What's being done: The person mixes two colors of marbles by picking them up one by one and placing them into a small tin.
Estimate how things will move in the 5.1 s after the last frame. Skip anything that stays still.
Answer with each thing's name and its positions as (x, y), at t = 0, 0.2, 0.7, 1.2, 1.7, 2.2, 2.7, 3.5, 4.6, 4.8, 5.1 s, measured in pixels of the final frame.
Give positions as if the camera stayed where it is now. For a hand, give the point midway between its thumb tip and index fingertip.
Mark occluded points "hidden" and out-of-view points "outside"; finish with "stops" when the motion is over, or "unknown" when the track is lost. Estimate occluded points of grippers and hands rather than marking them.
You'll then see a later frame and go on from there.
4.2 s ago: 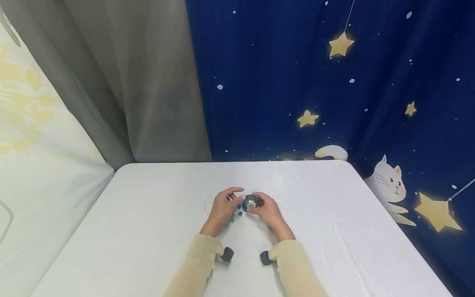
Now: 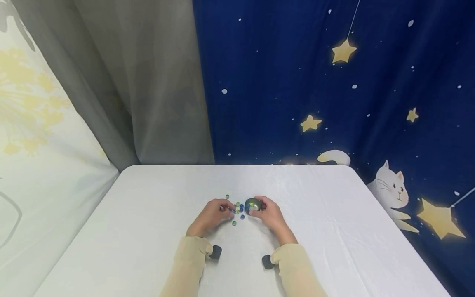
blue glass marble: (232, 212) (233, 210) (235, 206) (239, 203) (241, 199) (245, 197) (247, 198) hidden hidden hidden hidden
left hand: (229, 212) (230, 212) (231, 207) (234, 204) (237, 199) (241, 198) (243, 199) (234, 200) (231, 219) (231, 222) (231, 225)

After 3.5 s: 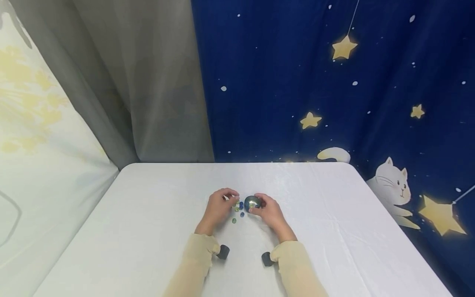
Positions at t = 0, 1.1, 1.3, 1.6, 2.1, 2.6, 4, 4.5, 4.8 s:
green glass marble: (235, 220) (235, 220) (235, 220) (234, 221) (234, 220) (235, 219) (237, 204) (239, 199) (242, 197)
left hand: (234, 197) (231, 216) (230, 220) (230, 223) (231, 223) (232, 221) (233, 205) (235, 199) (238, 197)

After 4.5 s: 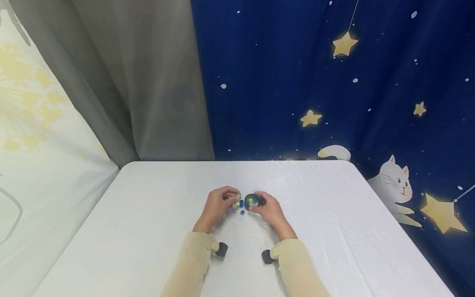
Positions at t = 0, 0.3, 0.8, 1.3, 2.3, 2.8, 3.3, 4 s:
left hand: (235, 196) (238, 194) (240, 194) (242, 196) (241, 198) (238, 205) (239, 210) (239, 215)

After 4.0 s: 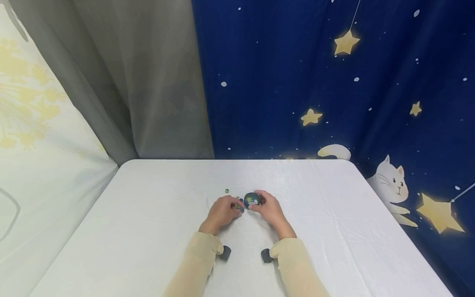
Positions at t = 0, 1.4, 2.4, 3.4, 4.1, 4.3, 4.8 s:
blue glass marble: (242, 210) (240, 202) (242, 192) (243, 189) (245, 190) hidden hidden
left hand: (238, 212) (237, 203) (238, 193) stops

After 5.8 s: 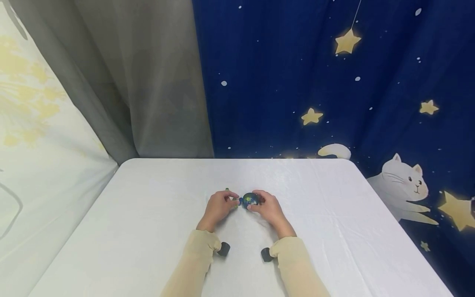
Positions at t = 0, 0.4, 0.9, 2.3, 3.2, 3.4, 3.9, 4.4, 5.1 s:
yellow-green glass marble: (236, 205) (236, 205) (236, 204) (238, 196) (242, 191) (242, 189) (244, 189) (245, 190) hidden
left hand: (234, 200) (233, 204) (233, 205) (235, 197) (238, 191) (239, 189) (240, 189) (241, 190) (237, 191)

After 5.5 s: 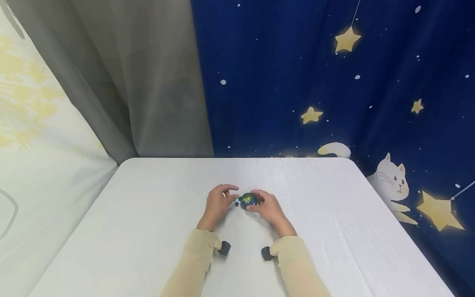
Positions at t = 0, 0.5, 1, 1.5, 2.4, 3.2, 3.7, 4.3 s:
blue glass marble: (237, 204) (237, 204) (237, 204) (236, 203) (237, 198) (237, 191) (239, 187) (241, 185)
left hand: (233, 193) (232, 199) (234, 203) (233, 204) (233, 199) (233, 191) (235, 187) (237, 186)

